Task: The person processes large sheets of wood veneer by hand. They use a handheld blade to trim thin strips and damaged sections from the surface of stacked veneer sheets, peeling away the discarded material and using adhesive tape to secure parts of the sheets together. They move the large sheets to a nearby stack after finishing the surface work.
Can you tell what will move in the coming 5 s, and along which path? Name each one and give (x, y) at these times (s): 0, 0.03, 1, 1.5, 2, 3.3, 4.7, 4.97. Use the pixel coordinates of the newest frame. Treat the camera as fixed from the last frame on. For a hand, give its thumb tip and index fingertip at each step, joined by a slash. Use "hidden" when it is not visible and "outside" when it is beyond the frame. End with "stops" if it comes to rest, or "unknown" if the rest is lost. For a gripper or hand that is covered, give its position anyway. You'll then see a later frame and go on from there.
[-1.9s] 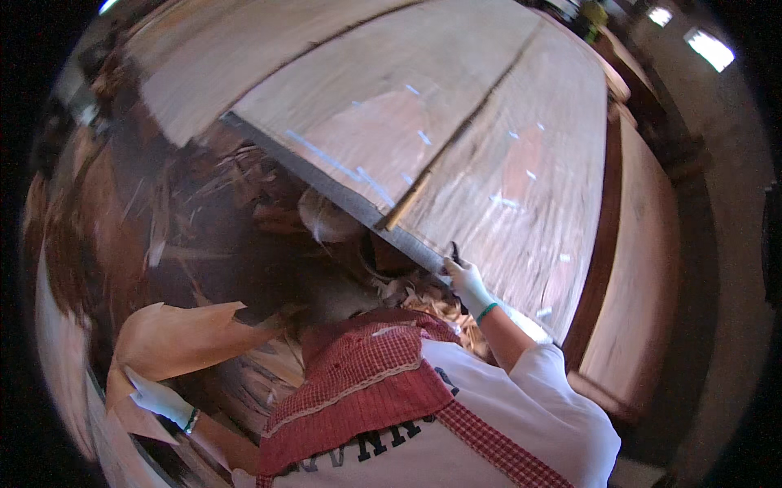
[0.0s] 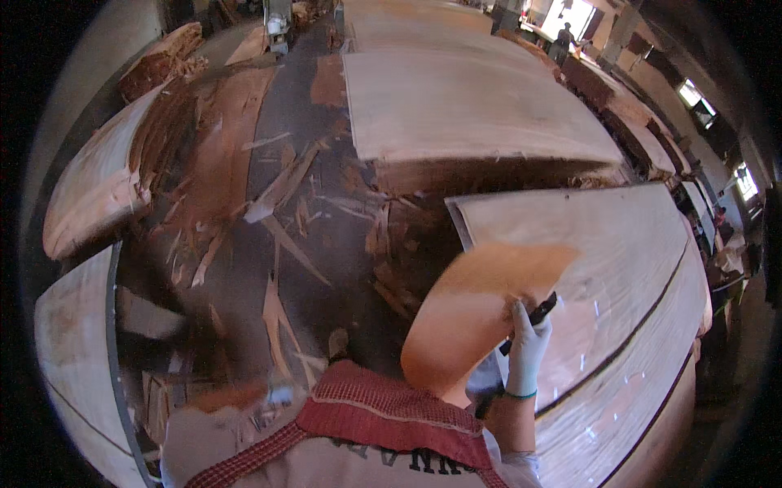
black-handled knife: (535, 317) (533, 309) (498, 138) (636, 189) hidden (609, 211) (580, 211) (557, 208)
long reddish veneer offcut: (470, 305) (469, 304) (437, 138) (583, 163) hidden (621, 193) (585, 213) (581, 212)
left hand: (317, 350)/(315, 340) (307, 351)/(304, 342) (293, 230)/(290, 232) (333, 167)/(329, 170) (390, 130)/(386, 133) (637, 189)/(638, 188) (587, 210)/(594, 215) (580, 211)/(592, 213)
right hand: (518, 303)/(518, 297) (515, 295)/(515, 288) (491, 129)/(489, 130) (654, 171)/(652, 178) unknown

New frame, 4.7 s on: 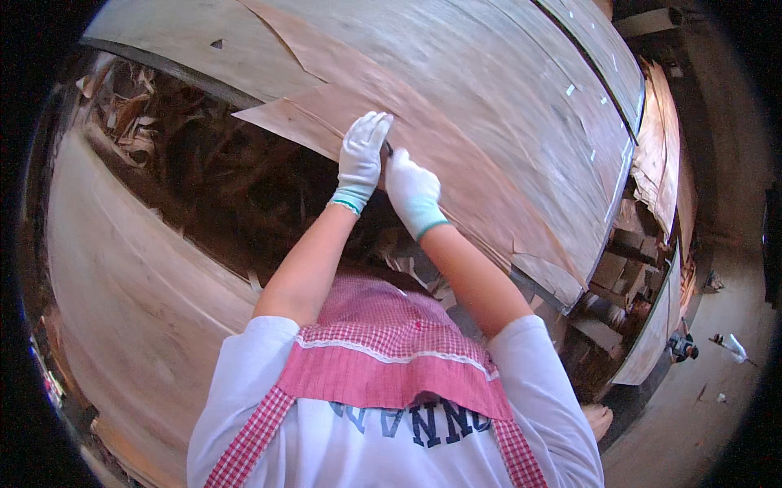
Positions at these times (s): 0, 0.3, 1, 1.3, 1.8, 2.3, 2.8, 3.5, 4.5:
black-handled knife: (390, 150) (428, 201) (442, 169) (511, 212) (499, 202) (478, 221) (442, 239) (333, 47) (241, 70)
long reddish veneer offcut: (409, 140) (411, 151) (409, 147) (418, 149) (398, 144) (385, 160) (318, 260) (253, 69) (211, 63)
left hand: (380, 136)/(387, 116) (394, 151)/(392, 122) (392, 158)/(388, 117) (394, 155)/(387, 115) (392, 170)/(393, 164) (353, 194)/(366, 174) (205, 253)/(206, 244) (201, 30)/(203, 26) (206, 47)/(197, 30)
right hand: (396, 167)/(405, 168) (436, 213)/(442, 212) (448, 183)/(453, 179) (500, 212)/(509, 204) (503, 207)/(509, 197) (488, 237)/(490, 222) (455, 251)/(457, 232) (333, 49)/(344, 47) (252, 71)/(259, 68)

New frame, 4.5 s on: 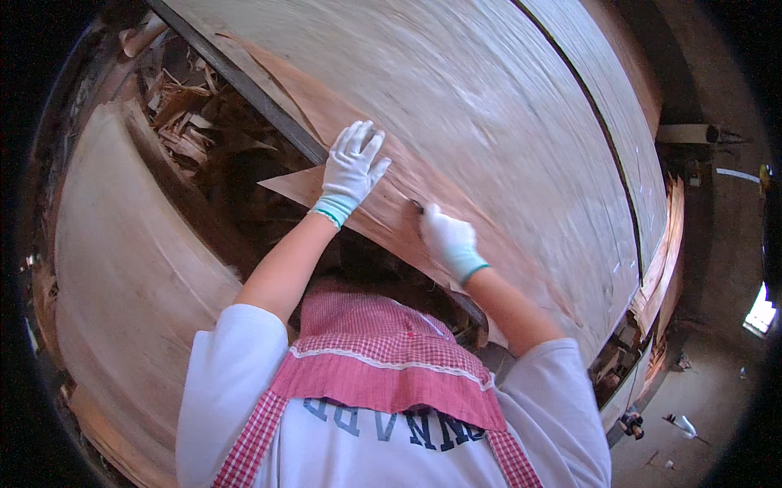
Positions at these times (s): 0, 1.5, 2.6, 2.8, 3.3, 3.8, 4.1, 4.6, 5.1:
black-handled knife: (418, 207) (487, 301) (468, 300) (467, 312) (554, 294) (698, 193) (670, 185) (600, 234) (617, 295)
strip of white adhesive tape: (737, 174) (737, 174) (737, 174) (737, 174) (737, 174) (740, 183) (727, 177) (676, 221) (677, 295)
left hand: (385, 159)/(382, 131) (370, 186)/(378, 172) (272, 248)/(272, 242) (352, 253)/(355, 244) (422, 240)/(424, 226) (515, 220)/(512, 206) (639, 180)/(642, 160) (718, 196)/(713, 198) (685, 277)/(680, 268)
right hand: (436, 223)/(441, 220) (487, 307)/(498, 297) (471, 294)/(448, 297) (479, 294)/(461, 290) (573, 266)/(559, 270) (720, 178)/(716, 178) (684, 166)/(679, 166) (596, 221)/(597, 219) (623, 275)/(620, 268)

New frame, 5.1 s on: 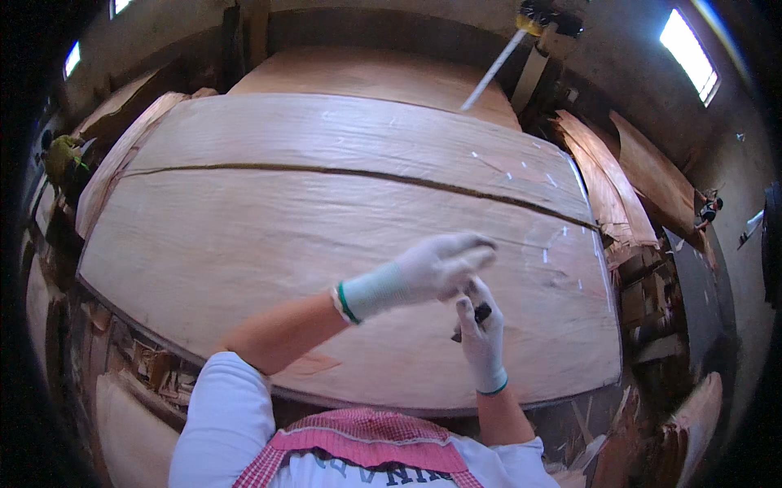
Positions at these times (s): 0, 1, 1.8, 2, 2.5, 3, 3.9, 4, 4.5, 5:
black-handled knife: (474, 320) (290, 408) (308, 397) (329, 387) (374, 382) (383, 445) (466, 423) (466, 422) (510, 399) (547, 398)
strip of white adhesive tape: (470, 283) (256, 385) (277, 383) (313, 423) (349, 378) (367, 446) (469, 406) (469, 409) (509, 395) (482, 409)
left hand: (477, 252)/(486, 241) (253, 359)/(250, 354) (273, 357)/(267, 336) (274, 359)/(266, 335) (339, 380)/(351, 362) (363, 433)/(371, 424) (468, 379)/(472, 367) (466, 389)/(471, 372) (493, 398)/(507, 381) (521, 404)/(529, 392)
right hand: (459, 302)/(456, 298) (279, 408)/(281, 409) (299, 395)/(302, 399) (322, 388)/(328, 390) (358, 379)/(362, 384) (378, 434)/(380, 435) (460, 420)/(458, 421) (465, 419)/(464, 421) (507, 397)/(508, 400) (542, 396)/(545, 401)

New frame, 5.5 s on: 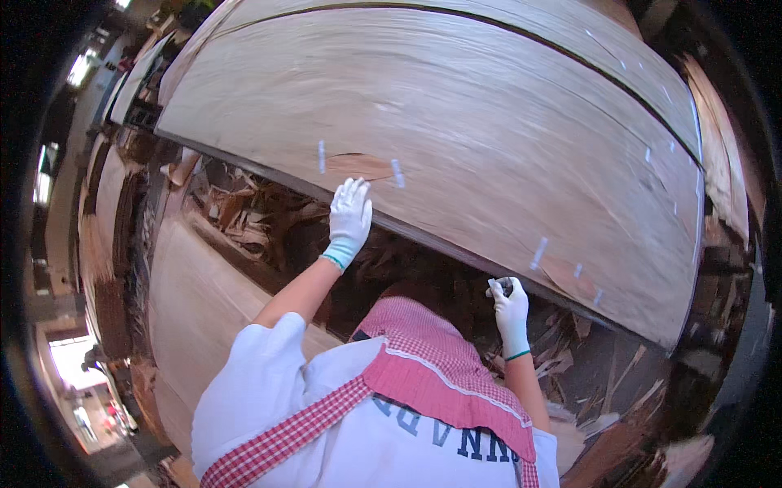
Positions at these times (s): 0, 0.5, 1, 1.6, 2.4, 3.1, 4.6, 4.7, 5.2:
black-handled knife: (503, 287) (388, 179) (458, 297) (451, 268) (392, 239) (515, 268) (665, 420) (673, 413) (714, 353)
large pale veneer sheet: (452, 91) (452, 91) (452, 91) (452, 91) (375, 73) (453, 83) (678, 110) stops
strip of white adhesive tape: (494, 287) (367, 181) (370, 184) (370, 184) hidden hidden hidden hidden hidden
left hand: (373, 208)/(372, 190) (357, 193)/(359, 171) (329, 194)/(329, 176) (317, 188)/(316, 166) (314, 136)/(314, 133) (290, 130)/(293, 126) (683, 407)/(681, 406) (691, 398)/(689, 397) (715, 355)/(716, 348)
right hand: (494, 281)/(496, 288) (379, 182)/(390, 184) (469, 262)/(461, 272) (472, 246)/(464, 244) (389, 224)/(383, 228) (523, 249)/(515, 249) (674, 414)/(670, 409) (680, 409)/(676, 406) (711, 358)/(707, 358)

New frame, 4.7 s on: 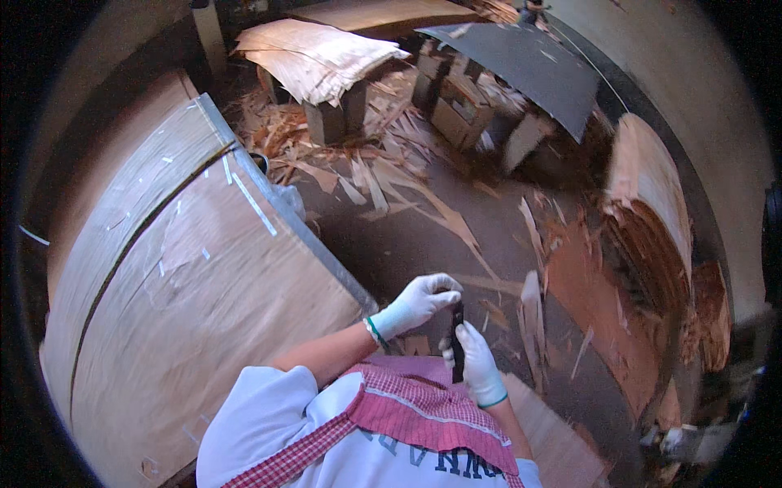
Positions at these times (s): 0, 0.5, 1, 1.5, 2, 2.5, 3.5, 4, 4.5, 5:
black-handled knife: (457, 340) (442, 192) (370, 131) (276, 121) (241, 118) (220, 105) (222, 92) (226, 92) (232, 89) (235, 87)
left hand: (456, 295)/(458, 292) (443, 194)/(433, 190) (364, 124)/(361, 134) (270, 113)/(268, 122) (231, 118)/(235, 125) (199, 117)/(198, 120) (212, 105)/(215, 106) (219, 99)/(222, 101) (230, 95)/(233, 98) (236, 91)/(240, 94)
right hand: (461, 324)/(449, 330) (446, 202)/(447, 206) (370, 134)/(374, 136) (279, 122)/(282, 124) (245, 115)/(246, 118) (223, 106)/(221, 111) (213, 96)/(222, 101) (218, 95)/(226, 102) (226, 94)/(236, 98) (231, 92)/(242, 95)

